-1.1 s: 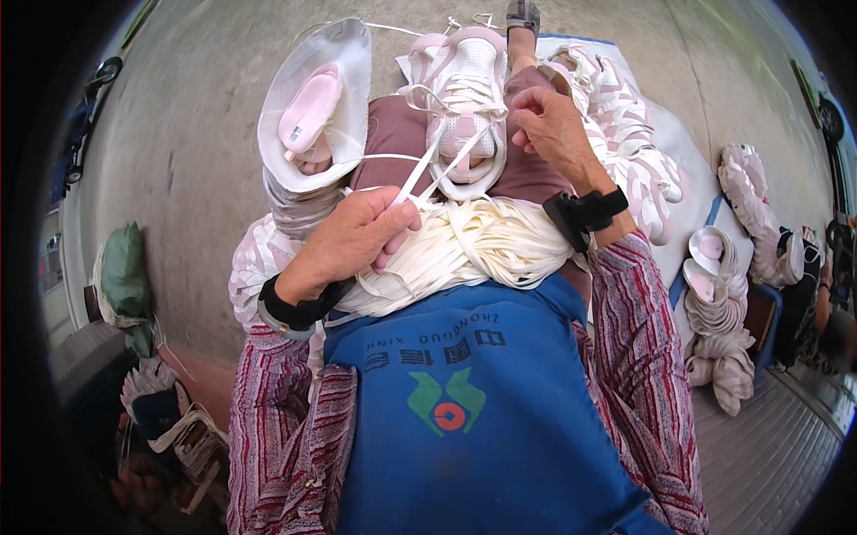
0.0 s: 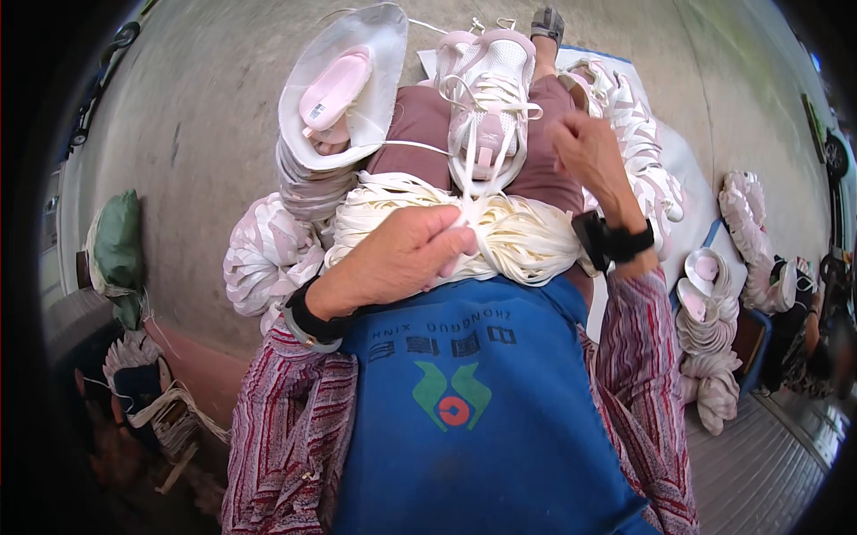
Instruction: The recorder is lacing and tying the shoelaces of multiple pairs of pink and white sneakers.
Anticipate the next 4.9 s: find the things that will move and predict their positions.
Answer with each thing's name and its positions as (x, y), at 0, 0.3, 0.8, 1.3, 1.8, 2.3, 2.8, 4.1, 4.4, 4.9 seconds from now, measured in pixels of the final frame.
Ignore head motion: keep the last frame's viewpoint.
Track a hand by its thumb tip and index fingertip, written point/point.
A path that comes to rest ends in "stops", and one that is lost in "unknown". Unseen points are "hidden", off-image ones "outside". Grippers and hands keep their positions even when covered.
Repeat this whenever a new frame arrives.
white shoelace: (482, 131) (485, 127) (495, 119) (496, 112) (492, 116) (490, 115) (487, 123) (490, 115) stops
left hand: (473, 232)/(469, 254) (511, 262)/(502, 277) (465, 147)/(465, 165) (409, 109)/(415, 131) (286, 128)/(292, 147) (342, 90)/(355, 99) (442, 136)/(444, 141) (445, 111)/(436, 115) (445, 113)/(434, 121) (451, 116)/(442, 114)
right hand: (550, 127)/(552, 139) (493, 160)/(470, 171) (475, 184)/(462, 179) (539, 150)/(524, 148) (579, 157)/(573, 152) (577, 157)/(572, 151) (544, 181)/(548, 177) (538, 138)/(537, 139) (538, 140)/(539, 142) (531, 138)/(534, 141)

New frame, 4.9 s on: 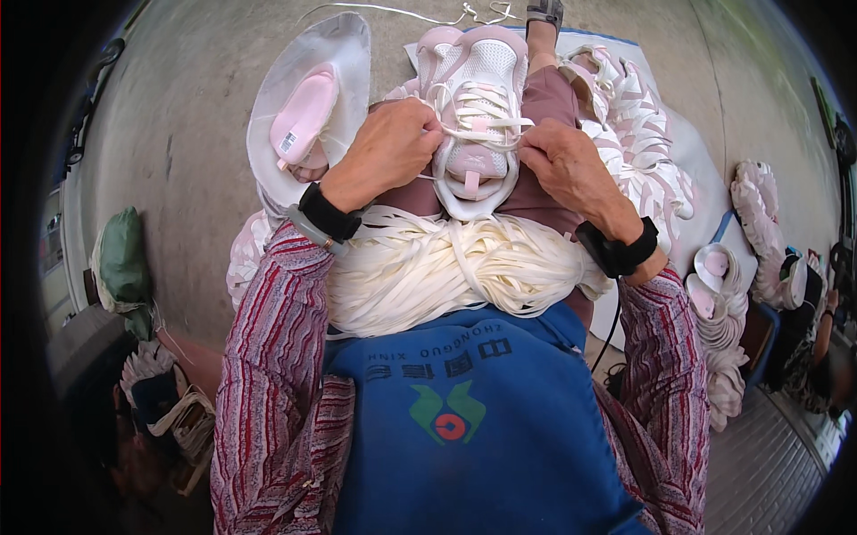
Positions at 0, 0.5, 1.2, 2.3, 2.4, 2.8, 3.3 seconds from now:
white shoelace: (479, 127) (478, 125) (475, 121) (477, 114) (477, 113) (468, 110) (476, 112)
left hand: (436, 131)/(426, 127) (437, 138)/(427, 131) (445, 149)/(430, 138) (450, 147)/(453, 135) (447, 146)/(447, 133) (440, 138)/(434, 130) (440, 132)/(434, 124)
right hand: (526, 151)/(529, 153) (514, 167)/(534, 156) (525, 165)/(531, 160) (495, 153)/(499, 146) (490, 151)/(494, 142) (481, 119)/(486, 110) (456, 146)/(464, 136)

